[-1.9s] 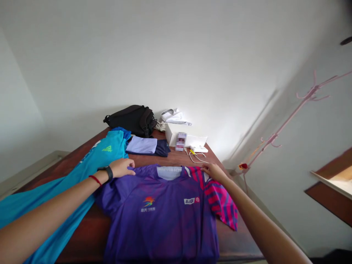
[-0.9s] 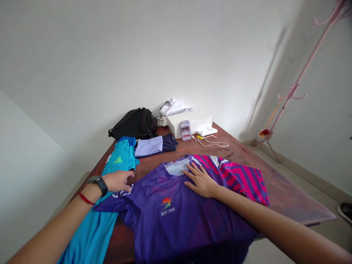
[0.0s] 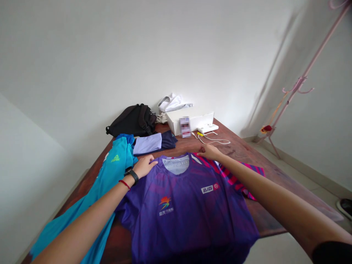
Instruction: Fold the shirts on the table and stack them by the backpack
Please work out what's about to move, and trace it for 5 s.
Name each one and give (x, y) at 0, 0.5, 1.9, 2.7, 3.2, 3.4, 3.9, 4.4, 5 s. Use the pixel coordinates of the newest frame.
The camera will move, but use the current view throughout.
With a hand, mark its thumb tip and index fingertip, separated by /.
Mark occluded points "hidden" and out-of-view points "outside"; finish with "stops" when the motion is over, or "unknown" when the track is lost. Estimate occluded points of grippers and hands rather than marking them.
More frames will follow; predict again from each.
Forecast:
left hand: (157, 161)/(154, 164) (156, 158)/(154, 161) (171, 165)/(162, 156) stops
right hand: (198, 154)/(200, 152) (200, 150)/(202, 151) (186, 165)/(187, 154) (186, 165)/(187, 154) unknown

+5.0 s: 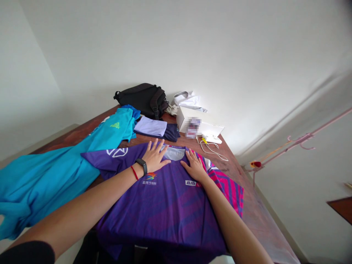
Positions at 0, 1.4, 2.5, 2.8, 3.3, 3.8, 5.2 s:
left hand: (171, 163)/(170, 148) (178, 189)/(180, 167) (79, 212)/(71, 211) (92, 232)/(81, 245) (105, 219)/(94, 232) (113, 214)/(108, 209) (182, 205)/(185, 186)
right hand: (181, 162)/(185, 152) (180, 170)/(177, 160) (194, 184)/(193, 191) (225, 225)/(224, 230) (220, 234)/(227, 248) (230, 242)/(227, 229) outside/(246, 253)

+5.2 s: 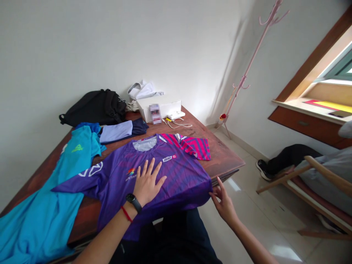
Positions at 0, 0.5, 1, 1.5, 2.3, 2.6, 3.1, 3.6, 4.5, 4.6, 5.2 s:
right hand: (211, 193)/(217, 178) (203, 198)/(204, 195) (204, 196)/(208, 200) (209, 185)/(207, 189) (187, 185)/(184, 170) (207, 156)/(206, 153) (200, 142)/(204, 139) (199, 125)/(201, 127) (196, 123)/(196, 124) (196, 123)/(195, 123) (191, 125)/(193, 125)

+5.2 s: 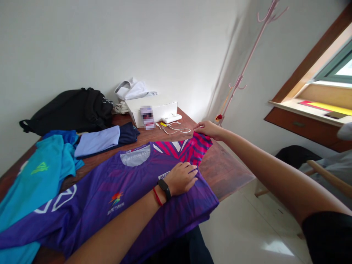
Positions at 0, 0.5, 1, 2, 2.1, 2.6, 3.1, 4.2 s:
left hand: (198, 180)/(199, 174) (198, 181)/(200, 174) (196, 179)/(198, 174) (183, 163)/(188, 150) (181, 166)/(185, 152) (187, 149)/(184, 151) (202, 142)/(203, 140) (180, 143)/(176, 146)
right hand: (191, 132)/(194, 132) (178, 136)/(180, 136) (189, 150)/(189, 147) (194, 165)/(195, 161) (195, 166)/(194, 161) (194, 166)/(197, 159) (191, 154)/(191, 152) (198, 170)/(196, 169)

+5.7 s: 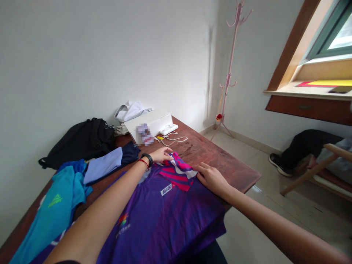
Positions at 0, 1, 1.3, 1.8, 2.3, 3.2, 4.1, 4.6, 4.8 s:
left hand: (174, 160)/(173, 151) (174, 180)/(176, 178) (172, 179)/(173, 177) (173, 185)/(172, 181) (179, 152)/(176, 148) (179, 152)/(179, 148) (181, 147)/(182, 145) (196, 177)/(189, 157) (196, 179)/(187, 155)
right hand: (198, 173)/(191, 169) (197, 172)/(190, 163) (198, 171)/(190, 163) (196, 173)/(181, 170) (198, 174)/(183, 169) (198, 179)/(191, 180) (202, 178)/(197, 179) (201, 175)/(202, 175) (202, 175)/(202, 176)

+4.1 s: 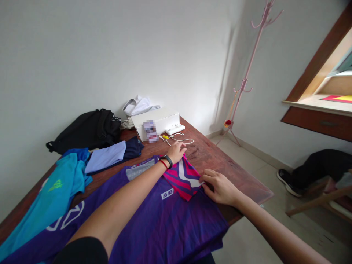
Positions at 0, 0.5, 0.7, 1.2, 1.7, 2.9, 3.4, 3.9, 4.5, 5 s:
purple T-shirt with pink striped sleeve: (151, 216) (151, 217) (151, 218) (150, 217) (148, 224) (151, 224) stops
left hand: (186, 149)/(188, 147) (199, 183)/(194, 161) (200, 186)/(192, 159) (197, 180)/(185, 159) (186, 198)/(186, 197) (187, 170)/(184, 165) (190, 156)/(188, 150) (189, 151)/(188, 148) (192, 163)/(194, 155) (199, 178)/(190, 157)
right hand: (206, 186)/(200, 186) (205, 182)/(206, 182) (206, 182)/(206, 184) (199, 184)/(203, 185) (207, 189)/(192, 177) (203, 182)/(197, 179) (204, 183)/(203, 184) (205, 184)/(198, 183) (205, 183)/(200, 185) (205, 188)/(195, 186)

